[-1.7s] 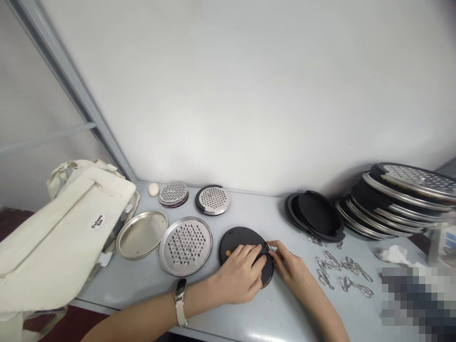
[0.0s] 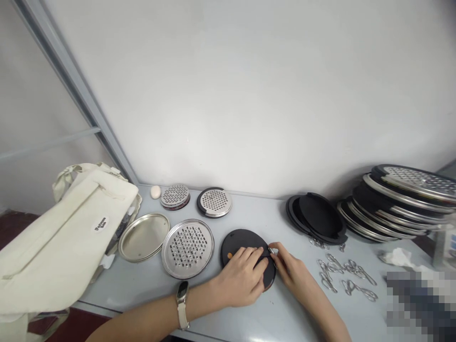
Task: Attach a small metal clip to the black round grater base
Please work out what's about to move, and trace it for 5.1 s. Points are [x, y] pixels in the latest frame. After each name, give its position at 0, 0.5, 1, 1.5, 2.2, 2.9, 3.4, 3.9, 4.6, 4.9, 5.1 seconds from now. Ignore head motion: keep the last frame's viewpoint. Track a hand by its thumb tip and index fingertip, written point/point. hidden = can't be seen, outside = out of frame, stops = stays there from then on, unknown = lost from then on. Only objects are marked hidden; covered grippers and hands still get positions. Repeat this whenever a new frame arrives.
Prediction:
right hand: [274, 255]/[268, 249] [275, 254]/[271, 250] [275, 254]/[268, 250] [273, 256]/[268, 249] [274, 255]/[268, 250] [274, 256]/[271, 254] [276, 253]/[271, 250] [274, 253]/[270, 252] [277, 253]/[274, 248] [279, 251]/[273, 246] [280, 250]/[277, 252]

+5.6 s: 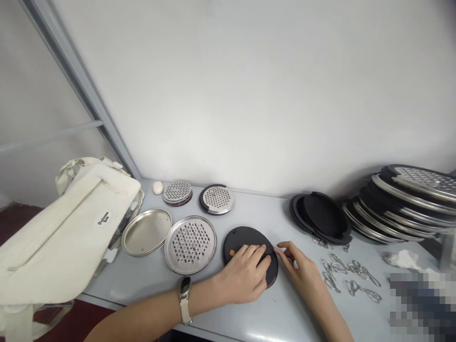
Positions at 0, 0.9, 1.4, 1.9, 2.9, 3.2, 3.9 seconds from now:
right hand: [279, 251]/[278, 250] [278, 252]/[275, 249] [277, 251]/[276, 247] [280, 251]/[274, 253] [277, 254]/[270, 245] [277, 253]/[270, 246] [277, 256]/[272, 250]

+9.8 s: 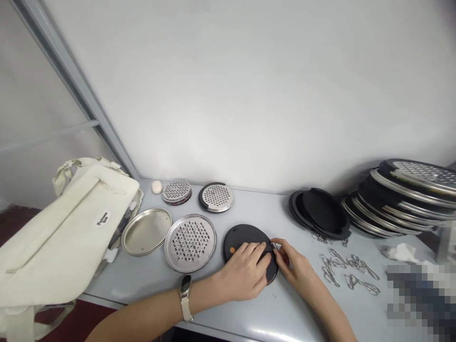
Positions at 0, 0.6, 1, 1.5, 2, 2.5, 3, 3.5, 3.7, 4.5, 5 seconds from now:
black round grater base: [251, 255] [251, 254] [251, 254] [251, 254] [251, 255] [251, 254] [251, 253] [253, 258] [254, 260] [252, 289] [252, 287]
small metal clip: [276, 246] [276, 247] [276, 246] [275, 245] [274, 244] [275, 243] [277, 245] [280, 247] [280, 248] [283, 278] [283, 277]
left hand: [268, 274]/[272, 255] [267, 273]/[272, 255] [267, 273]/[273, 255] [268, 273]/[272, 256] [266, 272]/[273, 255] [267, 271]/[273, 255] [266, 271]/[273, 254] [271, 281]/[278, 260] [274, 293]/[281, 264] [260, 341]/[267, 310] [260, 339]/[267, 309]
right hand: [276, 251]/[270, 243] [276, 251]/[270, 244] [276, 251]/[270, 245] [276, 250]/[270, 244] [278, 247]/[270, 242] [278, 249]/[270, 237] [279, 249]/[276, 249] [281, 246]/[278, 250] [281, 251]/[275, 249] [283, 284]/[275, 272] [287, 286]/[276, 271]

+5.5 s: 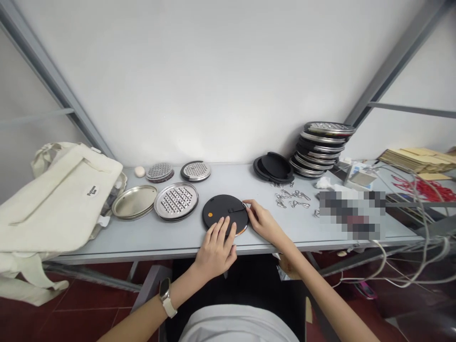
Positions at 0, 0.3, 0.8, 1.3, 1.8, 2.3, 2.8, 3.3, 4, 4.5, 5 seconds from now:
right hand: [248, 209]/[242, 204] [248, 209]/[242, 202] [249, 209]/[242, 204] [248, 210]/[243, 206] [248, 210]/[243, 207] [248, 211]/[244, 207] [248, 211]/[243, 207] [248, 211]/[243, 207] [250, 208]/[247, 206] [250, 208]/[248, 212] [250, 209]/[245, 211]

